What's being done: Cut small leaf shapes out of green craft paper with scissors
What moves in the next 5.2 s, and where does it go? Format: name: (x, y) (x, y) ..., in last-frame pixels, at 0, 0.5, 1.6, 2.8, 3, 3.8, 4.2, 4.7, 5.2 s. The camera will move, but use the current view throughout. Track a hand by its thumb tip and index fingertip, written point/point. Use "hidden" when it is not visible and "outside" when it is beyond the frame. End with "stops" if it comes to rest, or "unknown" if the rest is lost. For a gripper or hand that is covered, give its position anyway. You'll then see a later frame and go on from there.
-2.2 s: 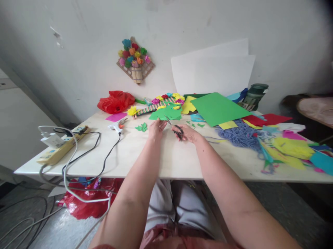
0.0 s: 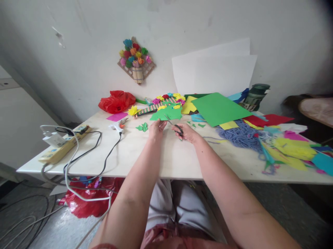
right hand: (172, 126)/(173, 130) (171, 128)/(173, 131) (171, 132)/(175, 133) (171, 131)/(174, 132) (171, 132)/(176, 133) (172, 134)/(177, 134) stops

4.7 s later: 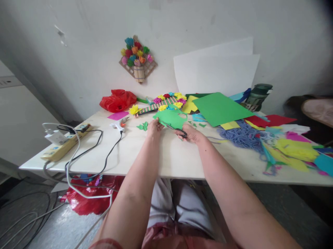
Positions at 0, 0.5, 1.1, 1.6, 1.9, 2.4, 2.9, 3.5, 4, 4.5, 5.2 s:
right hand: (174, 134)/(179, 135) (173, 134)/(179, 134) (172, 134)/(177, 133) (169, 134)/(176, 124) (169, 132)/(178, 124) (168, 133)/(176, 124) (169, 133)/(176, 120) (169, 132)/(170, 128) (173, 134)/(174, 135) stops

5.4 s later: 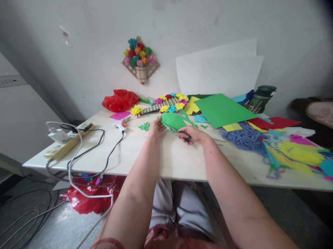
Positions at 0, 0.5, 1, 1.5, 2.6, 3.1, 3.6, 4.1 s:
black-handled scissors: (181, 133) (180, 134) (180, 133) (181, 133) (180, 132) (180, 128) (179, 130) (180, 127)
partly cut piece of green craft paper: (173, 122) (174, 122) (174, 122) (175, 123) (174, 122) (179, 116) (178, 123) (178, 123)
right hand: (176, 136)/(179, 137) (174, 135)/(179, 138) (175, 135)/(180, 138) (175, 135)/(181, 138) (174, 134)/(180, 138) (174, 131)/(176, 133) (173, 131)/(174, 132) (178, 130)/(180, 129)

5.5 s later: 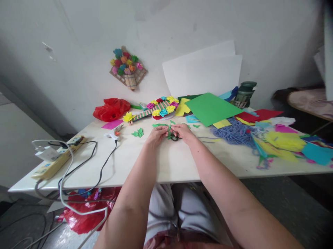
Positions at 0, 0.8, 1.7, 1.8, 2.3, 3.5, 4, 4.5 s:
small green paper leaf: (170, 129) (171, 128) (174, 129) (174, 129) (172, 128) (166, 126) (168, 123) (155, 123)
left hand: (169, 129)/(169, 129) (172, 130)/(171, 130) (177, 132)/(172, 134) (177, 132)/(172, 135) (174, 129)/(170, 133) (167, 124)/(165, 127) (169, 125)/(167, 128) (156, 124)/(155, 126)
right hand: (170, 127)/(170, 129) (173, 128)/(172, 129) (172, 123)/(178, 128) (173, 123)/(178, 128) (172, 122)/(176, 128) (168, 127)/(169, 131) (168, 125)/(171, 128) (170, 123)/(171, 127)

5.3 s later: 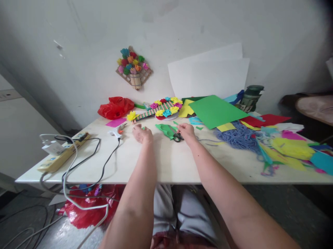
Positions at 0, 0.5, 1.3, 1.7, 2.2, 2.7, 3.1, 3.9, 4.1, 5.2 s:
black-handled scissors: (176, 137) (176, 137) (175, 133) (177, 130) (179, 120) (182, 123) (175, 123) (175, 124) (177, 122) (175, 137)
partly cut piece of green craft paper: (167, 131) (167, 131) (166, 128) (164, 127) (164, 125) (167, 128) (169, 131) (170, 134) (170, 132) (162, 123)
left hand: (145, 127)/(141, 125) (162, 129)/(157, 126) (162, 124)/(162, 127) (161, 127)/(159, 127) (160, 126)/(157, 126) (162, 127)/(161, 127) (166, 128)/(165, 128) (167, 130)/(165, 128) (166, 129)/(163, 128) (154, 126)/(152, 125)
right hand: (177, 126)/(177, 130) (181, 135)/(181, 133) (180, 137)/(175, 132) (179, 134)/(177, 130) (180, 124)/(181, 119) (178, 119)/(179, 121) (173, 130)/(175, 123) (174, 129)/(177, 125) (177, 127)/(179, 123) (170, 140)/(175, 141)

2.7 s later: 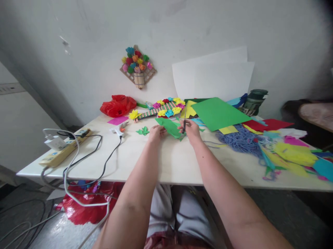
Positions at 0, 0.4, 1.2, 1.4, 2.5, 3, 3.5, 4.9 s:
black-handled scissors: (184, 124) (177, 124) (178, 124) (180, 123) (177, 138) (177, 134) (178, 135) (176, 133)
partly cut piece of green craft paper: (171, 128) (172, 131) (174, 134) (173, 132) (165, 123) (167, 118) (169, 117) (178, 119)
left hand: (164, 127)/(163, 126) (168, 128)/(167, 128) (169, 130)/(168, 128) (168, 129)/(165, 128) (156, 125)/(154, 125) (160, 124)/(158, 125) (160, 124)/(158, 126) (167, 125)/(165, 125)
right hand: (181, 120)/(181, 121) (175, 130)/(178, 124) (176, 130)/(179, 126) (179, 128)/(181, 124) (172, 140)/(177, 142) (172, 135)/(174, 138) (176, 135)/(177, 139) (172, 131)/(173, 136)

